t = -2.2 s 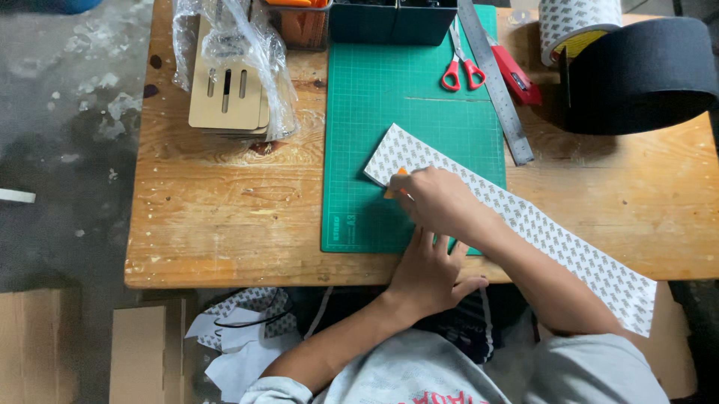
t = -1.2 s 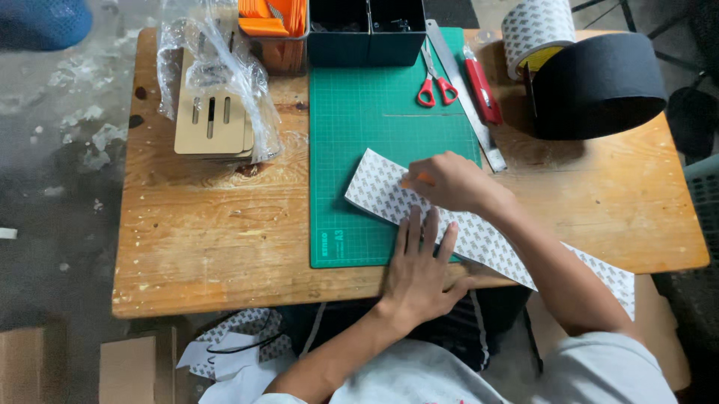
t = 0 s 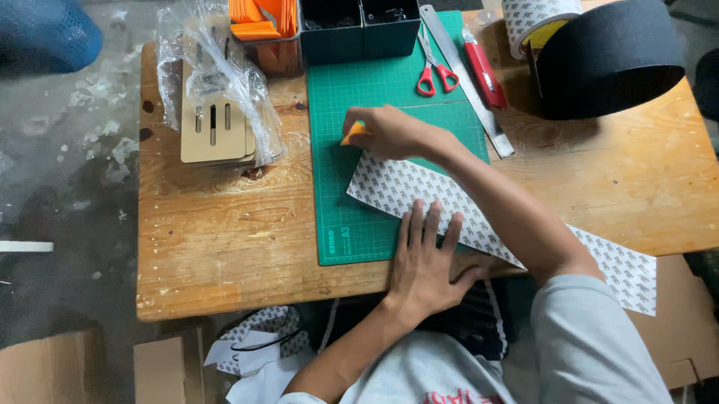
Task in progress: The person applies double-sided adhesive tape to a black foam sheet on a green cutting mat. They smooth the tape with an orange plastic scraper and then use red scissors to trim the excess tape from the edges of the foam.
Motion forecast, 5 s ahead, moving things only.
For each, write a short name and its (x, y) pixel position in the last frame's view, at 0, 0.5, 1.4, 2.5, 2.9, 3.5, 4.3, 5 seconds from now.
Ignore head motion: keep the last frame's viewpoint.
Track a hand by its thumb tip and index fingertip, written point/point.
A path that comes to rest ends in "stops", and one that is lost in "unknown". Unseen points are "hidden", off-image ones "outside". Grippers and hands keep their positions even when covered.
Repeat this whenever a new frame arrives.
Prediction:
black foam sheet backed with 3M tape: (433, 202) (453, 211) (414, 180) (360, 165) (374, 166) (387, 178) (450, 194) (428, 195)
red-handled scissors: (434, 68) (434, 68) (434, 68) (430, 74) (515, 47) (503, 263) (551, 100) (469, 230)
orange plastic scraper: (356, 132) (526, 176) (577, 182) stops
white 3M tape end piece: (616, 267) (579, 264) (561, 237) (475, 160) (495, 168) (500, 163) (468, 105) (429, 117)
left hand: (483, 273)/(459, 215) (450, 253)/(454, 207) (496, 281)/(465, 261) (425, 177)/(433, 211) (440, 186)/(430, 220) (442, 190)/(432, 219) (465, 186)/(415, 132) (438, 187)/(438, 154)
right hand: (352, 142)/(345, 134) (530, 184)/(536, 174) (524, 179)/(535, 180) (438, 89)/(448, 82) (510, 87)/(530, 82) (484, 291)/(499, 266) (498, 133)/(514, 118) (456, 270)/(460, 231)

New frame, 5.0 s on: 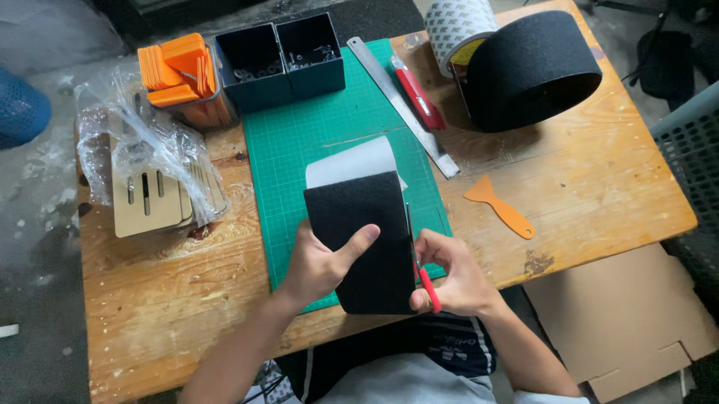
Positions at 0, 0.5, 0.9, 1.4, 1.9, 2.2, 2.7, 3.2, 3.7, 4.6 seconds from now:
black foam sheet backed with 3M tape: (363, 241) (360, 239) (365, 244) (365, 249) (368, 259) (369, 263) (371, 264) (375, 271) (367, 267) (353, 232)
red-handled scissors: (418, 264) (417, 264) (422, 264) (421, 263) (421, 257) (422, 255) (423, 253) (427, 249) (433, 248) (450, 270)
white 3M tape end piece: (351, 164) (346, 165) (350, 169) (350, 171) (355, 174) (358, 175) (362, 177) (370, 179) (380, 167) (428, 187)
left hand: (371, 232)/(367, 198) (366, 237)/(358, 199) (371, 243)/(364, 204) (372, 246)/(364, 201) (382, 251)/(368, 203) (391, 255)/(372, 206) (396, 260)/(377, 214) (397, 265)/(382, 219) (381, 251)/(382, 207) (385, 217)/(343, 212)
right hand: (408, 310)/(414, 263) (407, 306)/(415, 268) (408, 306)/(418, 268) (405, 299)/(417, 264) (408, 292)/(418, 261) (410, 290)/(420, 258) (409, 286)/(420, 258) (410, 278)/(425, 253) (416, 278)/(430, 254) (444, 316)/(457, 281)

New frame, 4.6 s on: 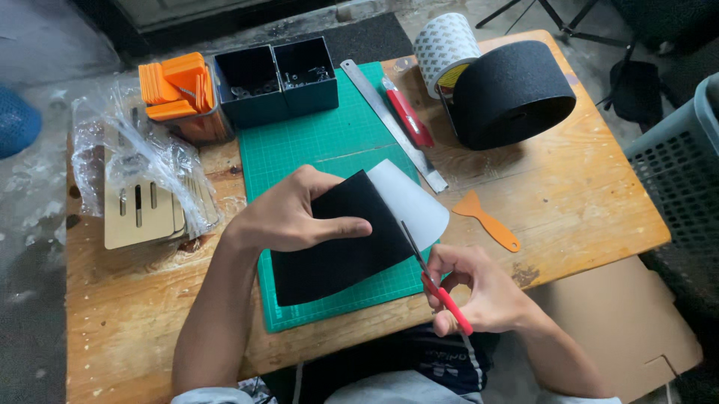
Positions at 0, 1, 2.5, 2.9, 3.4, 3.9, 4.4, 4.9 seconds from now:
black foam sheet backed with 3M tape: (339, 245) (324, 247) (322, 251) (320, 256) (323, 259) (331, 263) (334, 268) (336, 274)
red-handled scissors: (431, 281) (418, 279) (420, 283) (419, 284) (419, 277) (417, 269) (419, 267) (420, 264)
white 3M tape end piece: (411, 202) (383, 206) (383, 213) (384, 218) (385, 222) (395, 220) (402, 222) (401, 225)
left hand: (370, 230)/(330, 225) (359, 235)/(327, 234) (359, 241)/(326, 238) (361, 243)/(312, 235) (362, 243)/(320, 239) (368, 242)/(340, 247) (375, 246)/(349, 251) (380, 249)/(351, 251)
right hand: (427, 327)/(440, 293) (426, 332)/(430, 291) (411, 323)/(433, 296) (412, 325)/(432, 298) (411, 321)/(427, 295) (416, 313)/(418, 287) (410, 307)/(410, 281) (411, 302)/(411, 274)

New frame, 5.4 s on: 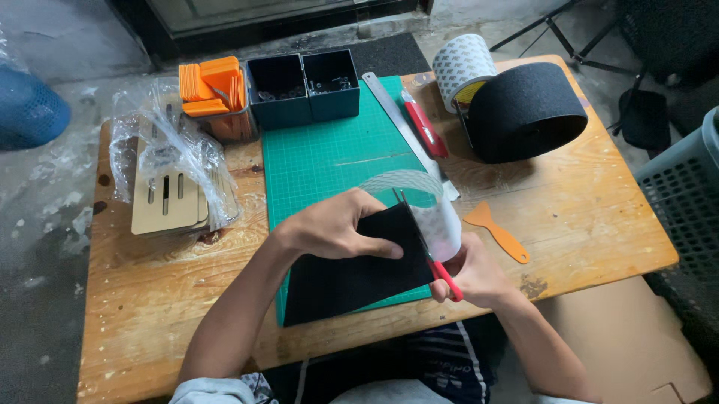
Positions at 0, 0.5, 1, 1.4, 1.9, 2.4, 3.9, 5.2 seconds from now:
black foam sheet backed with 3M tape: (357, 268) (354, 272) (349, 275) (348, 245) (311, 242) (317, 139) (215, 248) (221, 239)
red-handled scissors: (433, 260) (429, 255) (424, 248) (426, 154) (385, 161) (459, 128) (361, 242) (364, 241)
white 3M tape end piece: (437, 217) (438, 221) (430, 216) (425, 202) stops
left hand: (409, 254)/(384, 256) (406, 257)/(383, 258) (408, 260)/(387, 260) (393, 225)/(372, 229) (224, 210)/(278, 211) (353, 224)/(370, 193) (348, 216)/(333, 198) (350, 213)/(353, 241)
right hand: (418, 293)/(420, 260) (418, 287)/(419, 255) (419, 278)/(419, 257) (467, 144)/(401, 173) (373, 190)/(372, 176) (408, 154)/(428, 135) (350, 285)/(358, 257) (346, 276)/(358, 253)

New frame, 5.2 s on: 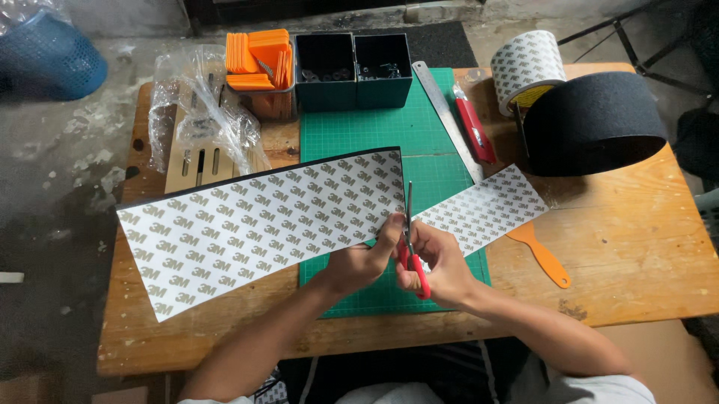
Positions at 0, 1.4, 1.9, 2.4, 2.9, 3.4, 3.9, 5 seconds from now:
black foam sheet backed with 3M tape: (264, 228) (279, 219) (285, 218) (291, 219) (296, 220) (304, 217) (306, 218) (310, 221)
red-handled scissors: (410, 247) (416, 237) (418, 235) (423, 233) (428, 231) (434, 230) (437, 228) (438, 221)
left hand: (404, 218)/(400, 247) (410, 223)/(402, 256) (416, 225)/(409, 251) (421, 238)/(414, 242) (423, 241)/(412, 263) (424, 239)/(412, 265) (426, 240)/(414, 268) (431, 241)/(423, 242)
right hand: (388, 283)/(399, 258) (389, 268)/(404, 250) (396, 266)/(408, 248) (400, 265)/(412, 247) (399, 258)/(409, 244) (412, 261)/(412, 242) (411, 259)/(417, 241) (419, 247)/(429, 237)

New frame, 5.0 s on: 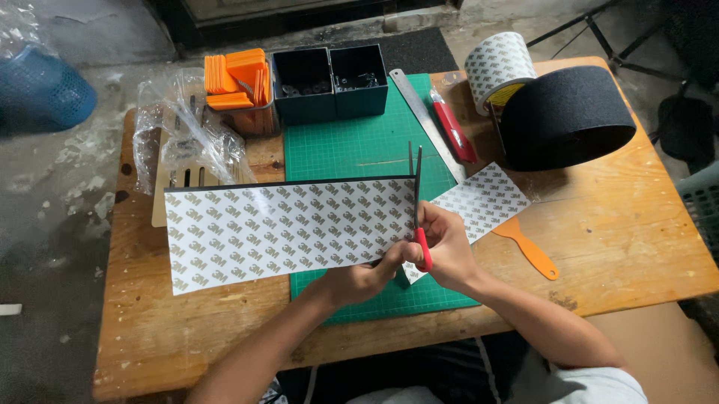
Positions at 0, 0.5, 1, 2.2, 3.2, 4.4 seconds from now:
black foam sheet backed with 3M tape: (292, 230) (293, 224) (264, 94) (287, 120) (296, 129) (310, 132)
red-handled scissors: (419, 222) (422, 217) (420, 223) (397, 247) stops
left hand: (411, 241)/(404, 243) (406, 245)/(404, 221) (351, 206)/(346, 177) (370, 237)/(344, 190) (378, 225)/(379, 209) (384, 232)/(386, 206)
right hand: (401, 248)/(412, 238) (404, 241)/(416, 235) (405, 263)/(425, 241) (376, 282)/(402, 252) (390, 296)/(392, 265) (386, 289)/(395, 262)

